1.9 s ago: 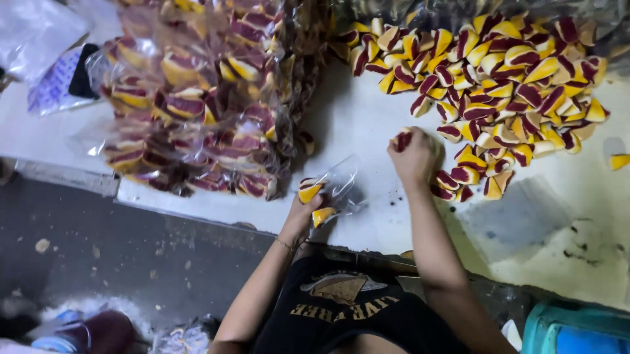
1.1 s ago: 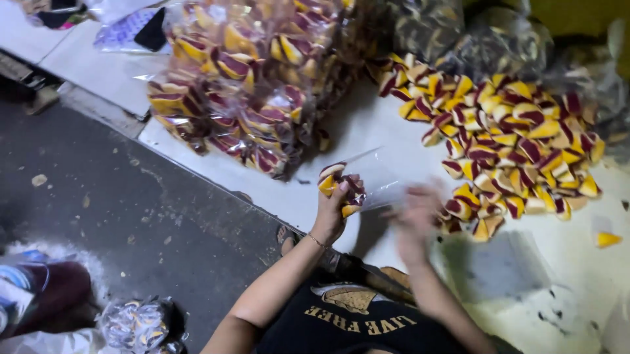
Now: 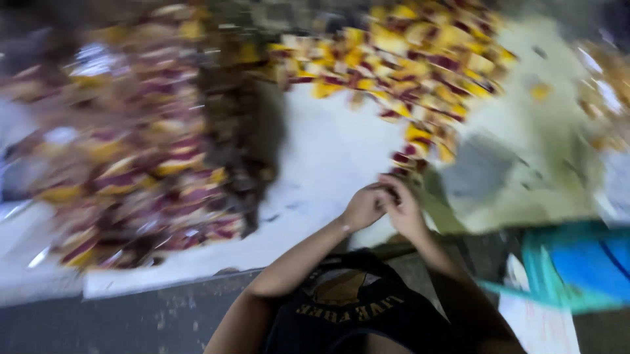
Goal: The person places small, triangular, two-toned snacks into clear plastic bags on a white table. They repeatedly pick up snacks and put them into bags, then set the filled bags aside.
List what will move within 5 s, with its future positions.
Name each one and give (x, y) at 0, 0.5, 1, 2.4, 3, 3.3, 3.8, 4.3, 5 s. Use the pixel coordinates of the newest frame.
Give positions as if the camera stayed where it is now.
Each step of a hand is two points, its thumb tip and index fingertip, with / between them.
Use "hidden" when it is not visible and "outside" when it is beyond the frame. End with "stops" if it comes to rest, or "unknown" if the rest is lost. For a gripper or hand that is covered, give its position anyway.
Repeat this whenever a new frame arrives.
clear plastic snack bag: hidden (469, 196) (373, 229) (316, 228) (348, 281) (331, 285) (301, 278) (323, 266) (350, 252)
yellow and purple triangular snack: hidden hidden hidden hidden (350, 211) (335, 207) (312, 213) (325, 228) (348, 261)
left hand: (397, 201)/(394, 198) (463, 193)/(459, 187) (367, 234)/(368, 231) (296, 231)/(296, 229) (319, 288)/(333, 278) (299, 292)/(312, 280) (286, 277)/(293, 265) (365, 256)/(375, 257) (348, 235)/(345, 234)
right hand: (382, 191)/(384, 176) (472, 205)/(479, 184) (380, 204)/(380, 203) (313, 120)/(307, 102) (353, 214)/(345, 205) (344, 207)/(332, 205) (321, 217)/(305, 209) (351, 230)/(343, 228) (368, 247)/(362, 236)

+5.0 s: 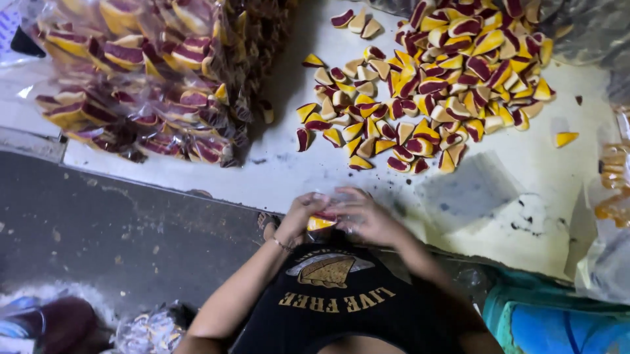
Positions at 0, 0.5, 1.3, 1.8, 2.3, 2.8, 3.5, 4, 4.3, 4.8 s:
clear plastic snack bag: (325, 214) (302, 205) (282, 183) (281, 193) (340, 194) (335, 187) outside (321, 0) stops
yellow and purple triangular snack: (320, 222) (290, 221) (272, 197) (268, 211) (329, 211) (339, 209) hidden hidden hidden hidden
yellow and purple triangular snack: hidden (365, 151) (266, 171) (260, 184) (319, 182) (322, 175) hidden hidden hidden hidden
yellow and purple triangular snack: hidden hidden (387, 171) (386, 176) (406, 180) hidden hidden hidden hidden hidden
left hand: (329, 198)/(327, 198) (289, 194)/(290, 197) (284, 179)/(286, 176) (275, 193)/(275, 187) (340, 194)/(333, 179) (343, 173)/(333, 164) (266, 159)/(268, 145) (273, 163)/(281, 152) (307, 164)/(311, 157) (450, 210)/(446, 208)
right hand: (343, 216)/(343, 203) (375, 148)/(367, 144) (305, 168)/(303, 160) (373, 182)/(385, 167) (397, 183)/(416, 170) (353, 204)/(343, 192) outside (345, 58)/(346, 56) (348, 149)/(348, 141) (465, 228)/(478, 209)

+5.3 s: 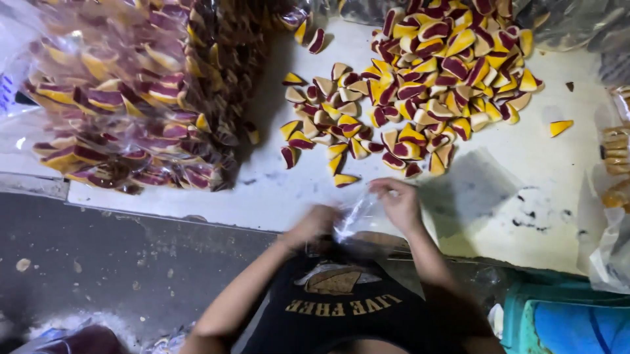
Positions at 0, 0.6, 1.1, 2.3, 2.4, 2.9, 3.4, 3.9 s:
clear plastic snack bag: (354, 216) (269, 204) (306, 186) (296, 209) (287, 207) (257, 175) (302, 198) (299, 210)
yellow and purple triangular snack: hidden (367, 165) (373, 136) (282, 223) (272, 225) (251, 194) (300, 213) (293, 233)
yellow and purple triangular snack: hidden hidden hidden hidden hidden (307, 120) (292, 186) (278, 211)
left hand: (349, 219)/(352, 224) (259, 192)/(269, 186) (296, 185)/(311, 178) (278, 203)/(280, 202) (267, 200)/(269, 200) (247, 171)/(248, 167) (311, 191)/(308, 176) (292, 208)/(288, 203)
right hand: (371, 192)/(367, 188) (363, 164)/(370, 152) (372, 137)/(379, 126) (358, 168)/(347, 163) (355, 167)/(351, 158) (309, 124)/(306, 112) (299, 185)/(296, 179) (360, 145)/(362, 130)

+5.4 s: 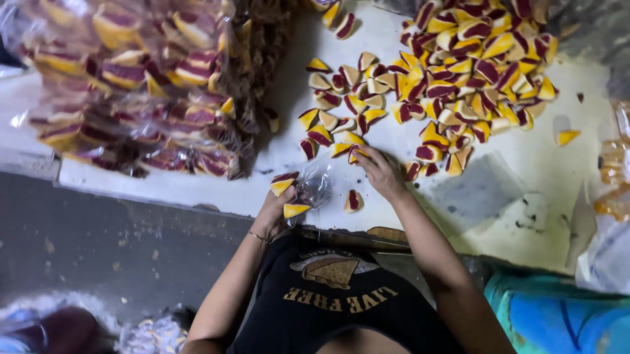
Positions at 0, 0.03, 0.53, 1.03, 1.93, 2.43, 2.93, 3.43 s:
clear plastic snack bag: (306, 187) (306, 188) (315, 211) (301, 204) (293, 181) (311, 199) (315, 201) (328, 198)
yellow and purple triangular snack: (295, 209) (296, 211) (309, 236) (296, 227) (280, 199) (301, 220) (306, 226) (333, 217)
yellow and purple triangular snack: (283, 184) (284, 186) (290, 215) (279, 204) (271, 171) (287, 194) (289, 203) (316, 185)
yellow and purple triangular snack: hidden hidden hidden (383, 153) (386, 151) (386, 155) (370, 158) hidden
yellow and purple triangular snack: (356, 154) (356, 154) (357, 151) (352, 155) (355, 166) (360, 169) hidden hidden
left hand: (299, 182)/(295, 180) (299, 184)/(296, 182) (307, 211)/(300, 203) (293, 201)/(291, 195) (285, 174)/(286, 173) (301, 193)/(300, 190) (303, 203)/(298, 194) (341, 185)/(326, 177)
right hand: (357, 161)/(351, 152) (355, 161)/(352, 150) (355, 162)/(361, 149) (376, 157)/(380, 146) (341, 171)/(348, 161) (384, 161)/(382, 151) (362, 164)/(372, 145) (338, 201)/(342, 180)

